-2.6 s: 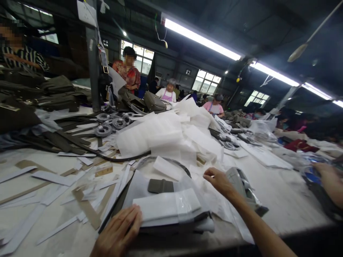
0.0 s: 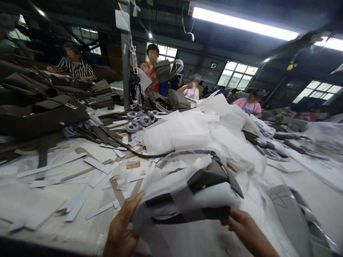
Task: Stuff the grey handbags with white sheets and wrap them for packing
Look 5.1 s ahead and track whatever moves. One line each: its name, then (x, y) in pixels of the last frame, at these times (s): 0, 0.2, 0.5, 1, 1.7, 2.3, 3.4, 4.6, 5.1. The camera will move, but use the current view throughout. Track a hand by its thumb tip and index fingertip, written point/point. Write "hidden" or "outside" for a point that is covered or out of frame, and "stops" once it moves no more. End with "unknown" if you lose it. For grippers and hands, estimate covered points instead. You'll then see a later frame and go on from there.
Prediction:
grey handbag in white wrapping: (188, 191) (186, 191) (188, 198) (197, 207) (202, 225) (198, 217) (199, 219) (202, 216) (208, 222)
long white wrapping strip: (142, 218) (138, 216) (146, 216) (164, 230) (175, 251) outside (175, 253) (176, 212) (177, 211)
left hand: (143, 212)/(143, 195) (141, 214)/(140, 194) (144, 220)/(144, 197) (148, 217)/(163, 200) (162, 230)/(180, 219) (168, 226)/(179, 220) (171, 234)/(181, 225) (173, 223)/(178, 211) (179, 245)/(189, 236)

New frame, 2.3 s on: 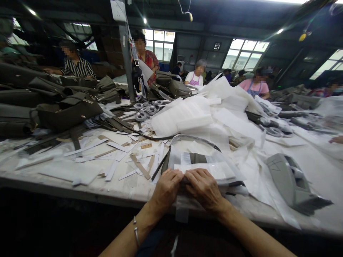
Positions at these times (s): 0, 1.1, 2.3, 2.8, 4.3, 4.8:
grey handbag in white wrapping: (199, 170) (200, 171) (202, 170) (206, 173) hidden (202, 171)
long white wrapping strip: (182, 200) (184, 194) (184, 173) (184, 172) hidden (186, 172)
piece of clear tape: hidden hidden hidden hidden (331, 194) (239, 182)
left hand: (178, 181)/(186, 177) (181, 185)/(188, 180) (181, 178)/(185, 171) (187, 189)/(194, 184) unknown
right hand: (189, 181)/(185, 177) (191, 205)/(183, 207) (185, 172)/(187, 178) (186, 173)/(187, 174) (337, 197)/(336, 205) (242, 183)/(244, 188)

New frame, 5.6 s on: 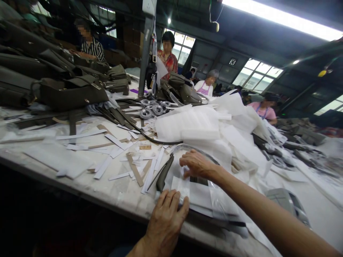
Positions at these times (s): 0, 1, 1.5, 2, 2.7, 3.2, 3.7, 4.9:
grey handbag in white wrapping: (199, 191) (191, 193) stops
brown hang tag with string: (145, 147) (145, 147) (146, 147) (145, 148) (153, 135) (170, 139) (184, 170) (208, 197)
left hand: (184, 211)/(188, 199) (149, 164)/(150, 166) (147, 144)/(144, 141) (149, 144)/(146, 139) (151, 129)/(152, 133) (163, 138)/(163, 140) (181, 163)/(180, 152) unknown
right hand: (184, 179)/(183, 168) (180, 195)/(180, 175) (180, 194)/(179, 178) (180, 192)/(179, 178) (186, 169)/(181, 162) (166, 160)/(161, 154) (186, 163)/(180, 169) (209, 175)/(203, 180)

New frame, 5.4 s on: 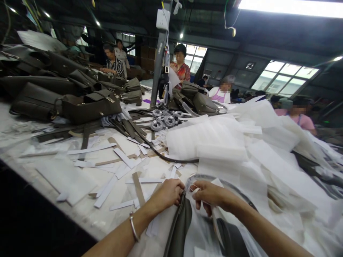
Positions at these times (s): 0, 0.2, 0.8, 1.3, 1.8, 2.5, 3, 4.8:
grey handbag in white wrapping: (209, 232) (205, 225) (197, 218) (197, 218) (197, 218) (197, 218) (197, 218) (203, 193)
brown hang tag with string: (216, 221) (203, 210) (199, 207) (190, 191) (178, 195) (181, 186) (177, 194) hidden
left hand: (182, 189)/(185, 190) (184, 189)/(187, 187) (176, 186)/(177, 189) (181, 176)/(177, 182) (179, 172)/(180, 179) (175, 179)/(175, 183) (179, 178)/(173, 183) (176, 151)/(180, 146)
right hand: (193, 199)/(189, 195) (190, 197)/(187, 196) (187, 198)/(186, 198) (190, 190)/(186, 182) (175, 187)/(180, 184) (183, 176)/(183, 179) (178, 195)/(177, 187) (192, 181)/(191, 178)

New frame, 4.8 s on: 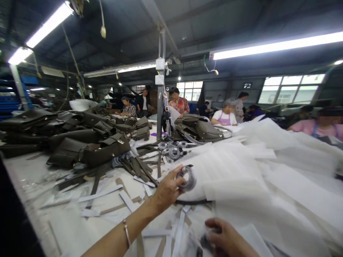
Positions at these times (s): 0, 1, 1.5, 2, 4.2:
grey handbag in white wrapping: (209, 250) hidden hidden outside hidden
coiled strap in plastic: (186, 178) (211, 230) (215, 236) outside hidden
narrow paper strip: hidden hidden hidden (166, 243) (205, 248)
left hand: (180, 189)/(184, 182) (209, 240)/(214, 228) (208, 242)/(211, 244) (166, 230)/(170, 230) (206, 247)/outside

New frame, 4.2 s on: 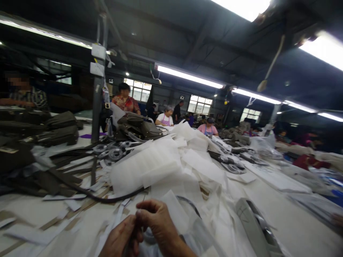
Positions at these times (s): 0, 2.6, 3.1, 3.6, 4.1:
narrow paper strip: (137, 218) (103, 243) (163, 198) (158, 222) (163, 231)
right hand: (135, 212)/(137, 207) outside/(96, 238) (161, 202)/(167, 204) (160, 226)/(160, 227) (160, 226)/(159, 234)

